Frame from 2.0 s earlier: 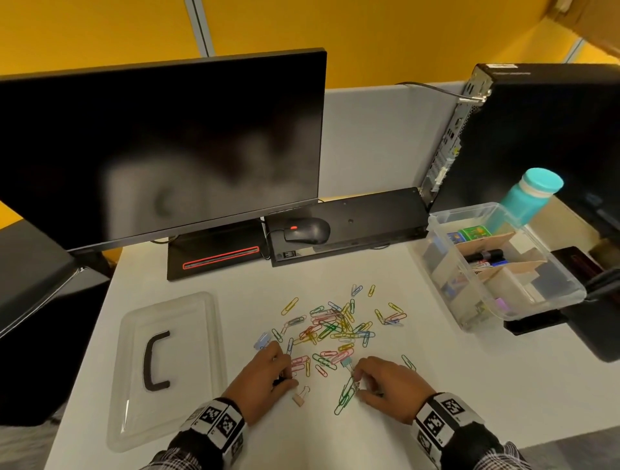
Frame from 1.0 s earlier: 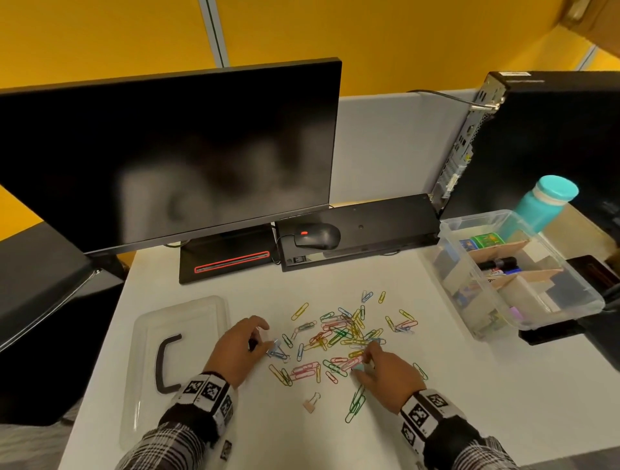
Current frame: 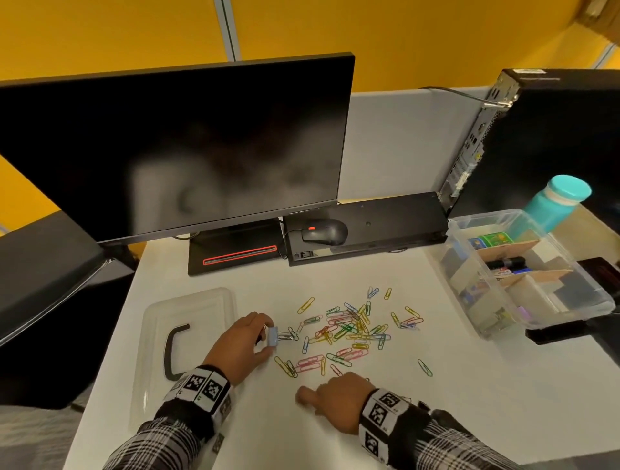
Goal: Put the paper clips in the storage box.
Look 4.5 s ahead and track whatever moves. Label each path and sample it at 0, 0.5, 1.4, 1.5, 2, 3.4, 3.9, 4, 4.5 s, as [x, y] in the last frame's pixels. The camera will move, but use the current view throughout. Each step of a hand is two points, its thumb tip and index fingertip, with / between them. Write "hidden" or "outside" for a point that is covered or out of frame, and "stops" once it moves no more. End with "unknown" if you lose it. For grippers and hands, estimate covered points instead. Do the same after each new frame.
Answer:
blue binder clip: [272, 336] [309, 330] [419, 336] [439, 335] hidden [513, 301] stops
pile of colored paper clips: [341, 334] [341, 334] [341, 334] [341, 334] [341, 334] [341, 334] [341, 334] [347, 332] [355, 336]
left hand: [275, 345]/[276, 328] [313, 340]/[312, 322] [432, 347]/[431, 326] [454, 345]/[452, 325] [526, 297]/[532, 276] [373, 390]/[363, 375] [282, 345]/[269, 321] [289, 356]/[279, 332] [298, 350]/[281, 319]
right hand: [317, 403]/[302, 392] [346, 390]/[330, 372] [545, 278]/[538, 283] [574, 277]/[566, 272] [580, 290]/[576, 263] [389, 388]/[385, 341] [409, 323]/[417, 297] [399, 331]/[400, 305] [382, 387]/[387, 323]

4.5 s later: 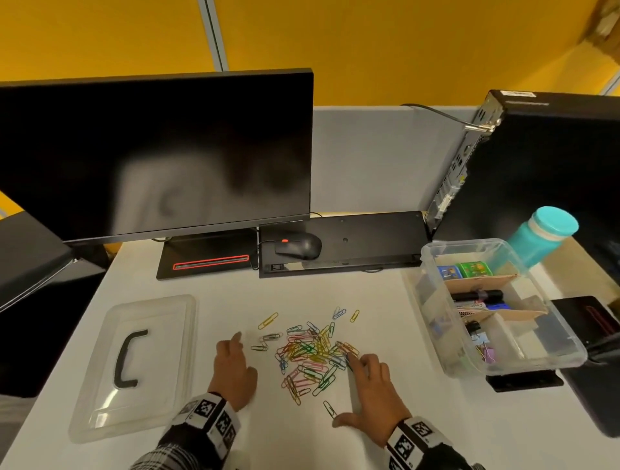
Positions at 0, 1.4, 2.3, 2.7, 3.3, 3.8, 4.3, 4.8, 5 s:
clear plastic storage box: [494, 307] [494, 307] [494, 307] [494, 307] [494, 307] [495, 308] [482, 294] [495, 310] [495, 310]
pile of colored paper clips: [310, 359] [311, 363] [318, 363] [352, 372] stops
bunch of mostly green paper clips: hidden hidden [346, 358] [418, 333] [492, 345] [558, 356] hidden hidden hidden
bunch of mixed paper clips: hidden hidden [287, 355] [308, 344] [344, 357] [489, 338] hidden hidden hidden
left hand: [251, 367]/[240, 333] [308, 388]/[305, 340] [295, 356]/[295, 348] [315, 353]/[316, 343] [350, 368]/[351, 358] [498, 351]/[497, 337] [547, 335]/[529, 323] [377, 301]/[383, 292] [295, 330]/[299, 309]
right hand: [327, 418]/[346, 348] [313, 383]/[320, 345] [345, 355]/[340, 349] [407, 331]/[404, 324] [521, 342]/[515, 325] [578, 345]/[570, 325] [572, 345]/[564, 326] [522, 332]/[524, 301] [413, 343]/[398, 321]

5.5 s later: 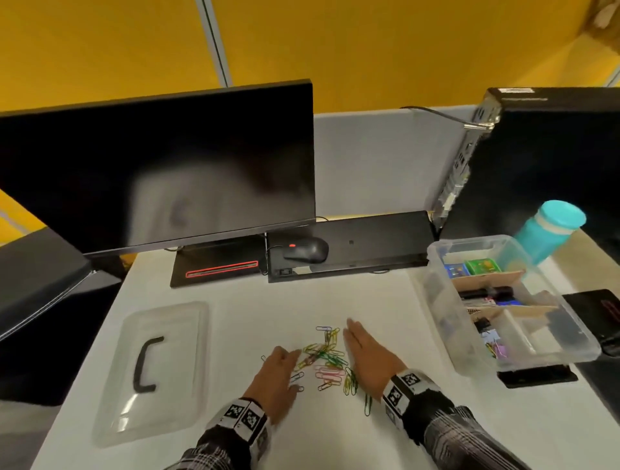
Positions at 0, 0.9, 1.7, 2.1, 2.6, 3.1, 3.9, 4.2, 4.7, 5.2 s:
clear plastic storage box: [506, 305] [506, 305] [506, 305] [506, 305] [506, 305] [506, 305] [496, 306] [474, 300] [445, 290] [454, 301]
bunch of mixed paper clips: hidden hidden hidden hidden [368, 348] [548, 309] [575, 348] [575, 348] hidden hidden
bunch of pink and yellow paper clips: hidden hidden hidden hidden [321, 344] [349, 344] [392, 334] [515, 311] [507, 326] [499, 340]
left hand: [298, 379]/[300, 345] [321, 387]/[322, 325] [331, 364]/[334, 328] [324, 346]/[325, 339] [329, 345]/[328, 337] [353, 349]/[351, 338] [401, 343]/[401, 333] [522, 320]/[519, 307] [510, 332]/[498, 324] [450, 285]/[456, 286]
right hand: [363, 358]/[348, 322] [342, 396]/[370, 346] [322, 371]/[338, 333] [341, 352]/[336, 343] [369, 347]/[364, 346] [537, 311]/[531, 301] [589, 321]/[578, 310] [563, 327]/[547, 314] [536, 327]/[519, 312] [531, 322]/[529, 298]

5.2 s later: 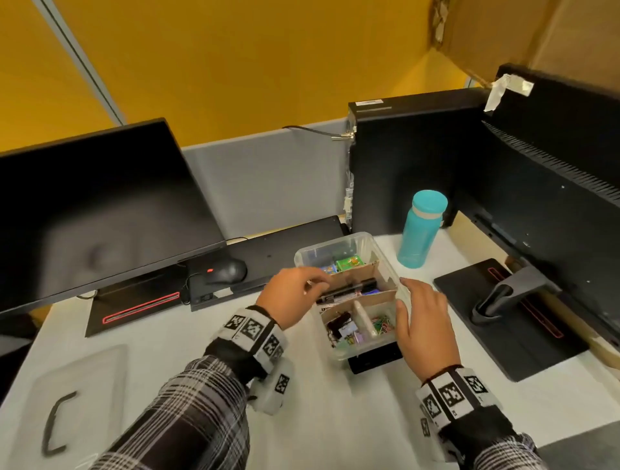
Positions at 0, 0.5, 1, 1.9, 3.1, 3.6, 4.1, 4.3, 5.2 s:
pile of colored paper clips: [269, 386] [269, 386] [245, 381] [151, 371] stops
bunch of yellow and green paper clips: hidden hidden hidden [270, 393] [281, 380] [279, 369] [277, 358] [276, 353] hidden
left hand: [329, 283]/[337, 282] [224, 416]/[220, 366] [231, 388]/[235, 367] [226, 369]/[229, 366] [215, 361]/[232, 359] [251, 366]/[252, 351] [249, 369]/[248, 359] [246, 374]/[247, 364] [193, 330]/[181, 352]
right hand: [401, 302]/[401, 281] [288, 392]/[256, 364] [279, 392]/[271, 389] [265, 376]/[265, 381] [279, 364]/[272, 365] [254, 394]/[251, 382] [261, 383]/[267, 386] [268, 348]/[273, 355] [257, 332]/[266, 338]

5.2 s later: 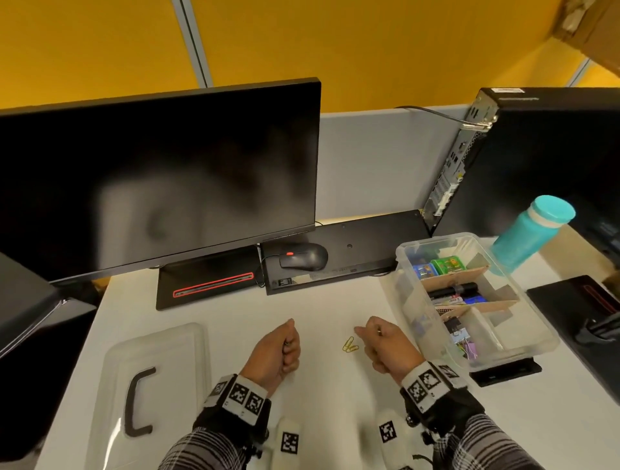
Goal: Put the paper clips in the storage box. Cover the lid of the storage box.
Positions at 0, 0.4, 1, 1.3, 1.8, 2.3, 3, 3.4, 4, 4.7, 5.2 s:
clear plastic storage box: [472, 304] [472, 304] [472, 304] [472, 304] [475, 308] [454, 289] [452, 300] [460, 302] stops
clear lid with black handle: [148, 402] [148, 402] [148, 402] [148, 402] [148, 402] [148, 402] [148, 402] [148, 402] [159, 402] [220, 338] [456, 285]
pile of colored paper clips: [350, 345] [350, 348] [429, 308] [499, 331] [496, 335] [496, 335] [496, 335] hidden hidden hidden hidden
left hand: [292, 319]/[286, 342] [291, 349]/[296, 367] [317, 357]/[323, 377] [369, 352]/[367, 375] [401, 344]/[404, 369] [516, 306]/[498, 304] [468, 300]/[479, 301] [310, 332]/[322, 324] [125, 387]/[96, 380] [168, 329]/[162, 316] [397, 270]/[382, 242]
right hand: [359, 328]/[376, 337] [359, 346]/[357, 341] [434, 323]/[426, 309] [518, 319]/[506, 308] [542, 304]/[532, 295] [543, 316]/[524, 311] [541, 316]/[522, 313] [445, 291]/[450, 262] [214, 392]/[222, 362] [260, 346]/[266, 312] [516, 290]/[522, 273]

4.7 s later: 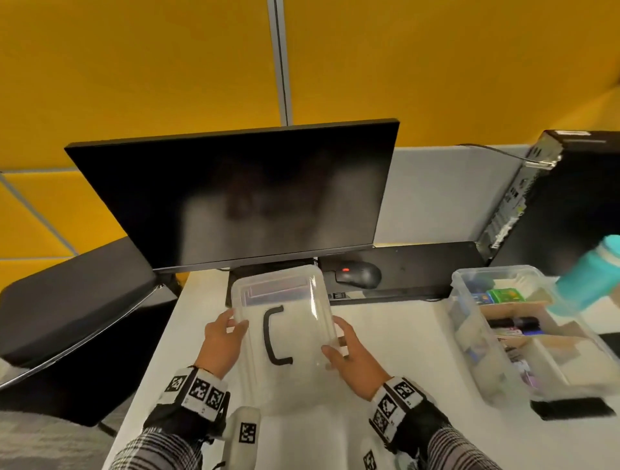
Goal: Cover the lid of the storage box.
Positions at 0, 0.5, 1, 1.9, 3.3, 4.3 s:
clear plastic storage box: [528, 336] [528, 336] [510, 344] [479, 346] [474, 323] [469, 321]
clear lid with black handle: [284, 334] [522, 308] [530, 326] [496, 328] [493, 305] [489, 304]
left hand: [242, 319]/[235, 309] [458, 286]/[443, 261] [482, 296]/[464, 271] [433, 295]/[410, 297] [462, 299]/[429, 283] [461, 296]/[417, 272]
right hand: [321, 345]/[327, 317] [584, 319]/[590, 303] [595, 335]/[585, 320] [526, 301]/[540, 275] [527, 292]/[538, 267] [514, 298]/[526, 269]

